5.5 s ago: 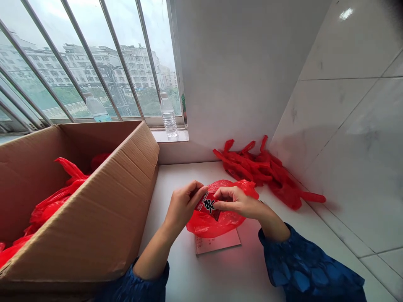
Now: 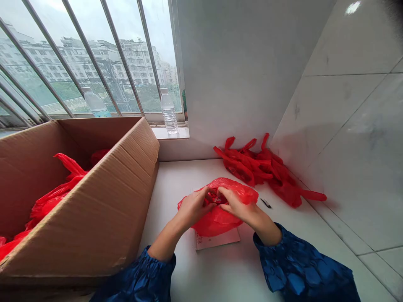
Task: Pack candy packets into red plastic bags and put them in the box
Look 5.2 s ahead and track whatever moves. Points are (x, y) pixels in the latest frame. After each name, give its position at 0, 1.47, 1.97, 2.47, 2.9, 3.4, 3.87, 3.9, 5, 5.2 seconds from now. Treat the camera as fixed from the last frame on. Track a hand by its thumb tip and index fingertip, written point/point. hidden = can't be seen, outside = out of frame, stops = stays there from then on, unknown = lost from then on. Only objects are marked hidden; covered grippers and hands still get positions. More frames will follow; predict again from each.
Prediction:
left hand: (213, 205)/(215, 196) (202, 206)/(204, 206) (206, 206)/(208, 197) (206, 192)/(208, 190) (206, 190)/(211, 188) (205, 199)/(211, 190) (208, 198)/(212, 193) (210, 198)/(213, 193) (190, 220)/(188, 220) (186, 199)/(181, 207)

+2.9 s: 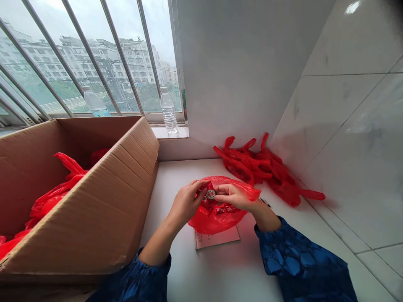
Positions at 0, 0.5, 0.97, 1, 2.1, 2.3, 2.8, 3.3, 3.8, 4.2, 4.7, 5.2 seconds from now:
red plastic bag of candy: (220, 206) (219, 203) (222, 203) (222, 203) (221, 205) (218, 203) (225, 208) (230, 206) (220, 214) (219, 211) (221, 215) (215, 217)
left hand: (205, 189)/(211, 187) (205, 199)/(211, 189) (208, 197)/(212, 192) (209, 197)/(213, 192) (190, 219)/(188, 219) (186, 198)/(180, 206) (228, 198)/(238, 191) (230, 196)/(229, 200) (211, 181)/(220, 183) (204, 180)/(204, 177) (201, 193)/(194, 180) (216, 212)/(213, 195)

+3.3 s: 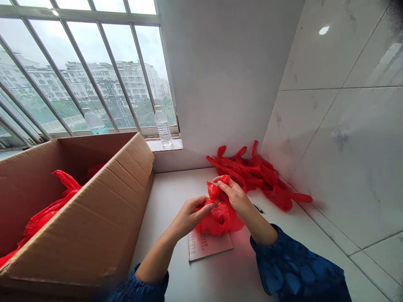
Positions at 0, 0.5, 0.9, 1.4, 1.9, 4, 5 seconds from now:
red plastic bag of candy: (219, 214) (210, 223) (208, 219) (211, 223) (209, 227) hidden (85, 195)
left hand: (217, 204)/(218, 208) (200, 191)/(210, 192) (194, 189)/(195, 187) (192, 203)/(187, 190) (210, 221)/(207, 205) unknown
right hand: (218, 181)/(214, 183) (214, 198)/(214, 198) (220, 216)/(231, 218) (220, 213)/(221, 186) (207, 236)/(207, 207) unknown

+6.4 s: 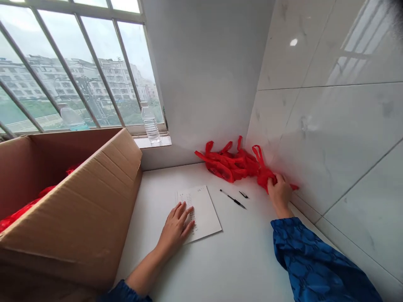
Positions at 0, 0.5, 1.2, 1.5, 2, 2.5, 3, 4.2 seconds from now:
red plastic bag of candy: (267, 178) (188, 204) (190, 205) (190, 205) (191, 203) (199, 208) (193, 209) (201, 208)
left hand: (193, 221)/(194, 209) (173, 210)/(175, 198) (188, 214)/(191, 213) (173, 209)/(176, 208) (182, 217)/(184, 209) (195, 210)/(195, 211) (197, 223)/(202, 218) (196, 221)/(188, 232)
right hand: (271, 179)/(271, 175) (213, 208)/(207, 208) (196, 215)/(198, 214) (209, 201)/(210, 205) (208, 208)/(205, 204) (207, 207)/(208, 209) (207, 211)/(205, 204) (215, 212)/(209, 191)

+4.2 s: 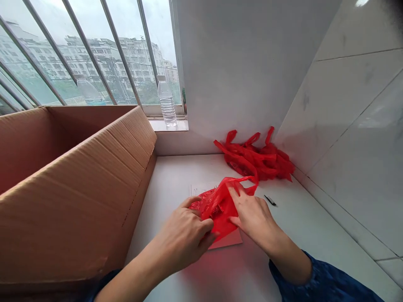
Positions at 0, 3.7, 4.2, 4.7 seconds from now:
left hand: (212, 227)/(200, 240) (203, 203)/(198, 203) (176, 217)/(192, 207) (195, 197)/(196, 202)

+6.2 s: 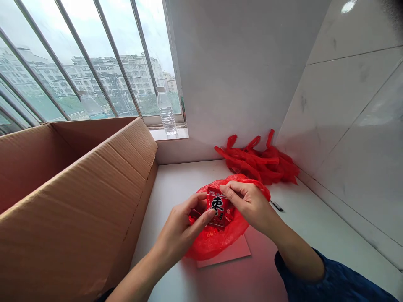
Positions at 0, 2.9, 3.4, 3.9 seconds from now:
left hand: (215, 211)/(216, 201) (195, 223)/(202, 225) (194, 221)/(202, 220) (214, 212)/(217, 203)

